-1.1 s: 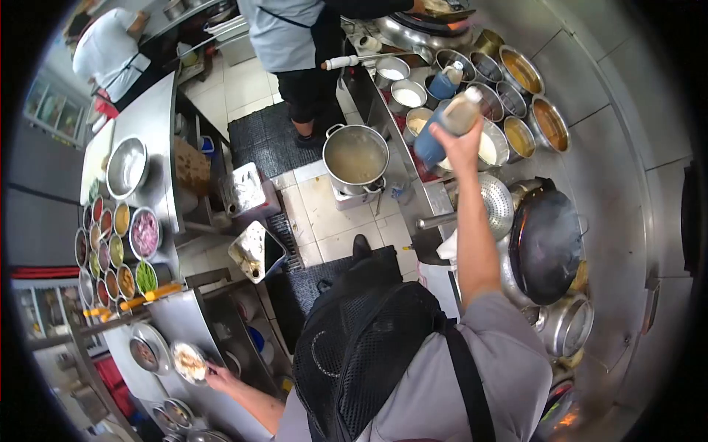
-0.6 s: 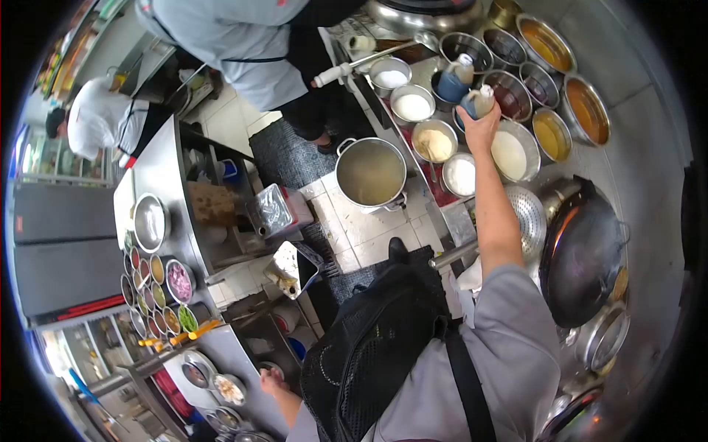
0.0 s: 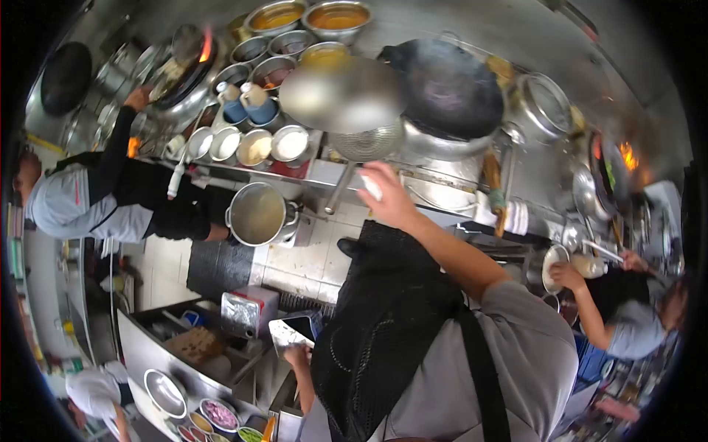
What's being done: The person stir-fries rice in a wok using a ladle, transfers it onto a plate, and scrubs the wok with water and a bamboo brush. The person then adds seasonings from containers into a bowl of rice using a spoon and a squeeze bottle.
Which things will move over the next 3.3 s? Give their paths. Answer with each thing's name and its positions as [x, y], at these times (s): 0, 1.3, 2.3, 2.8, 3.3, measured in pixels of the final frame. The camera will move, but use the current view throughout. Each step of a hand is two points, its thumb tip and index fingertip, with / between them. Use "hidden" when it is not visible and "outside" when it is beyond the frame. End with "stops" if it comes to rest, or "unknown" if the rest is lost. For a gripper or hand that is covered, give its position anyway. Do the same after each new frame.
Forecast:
white cloth: [371, 186] [360, 181] [446, 70] [490, 104] [456, 141]
long steel ladle: [510, 164] [543, 168] [541, 138] [602, 177] [546, 118]
left hand: [292, 337]/[299, 341] [391, 173]/[381, 165] [509, 59]/[513, 57] [582, 134]/[575, 126] [507, 146]/[495, 128]
right hand: [361, 190]/[363, 169] [514, 218]/[520, 214] [503, 231]/[505, 219] [538, 246]/[540, 239] [511, 221]/[509, 213]

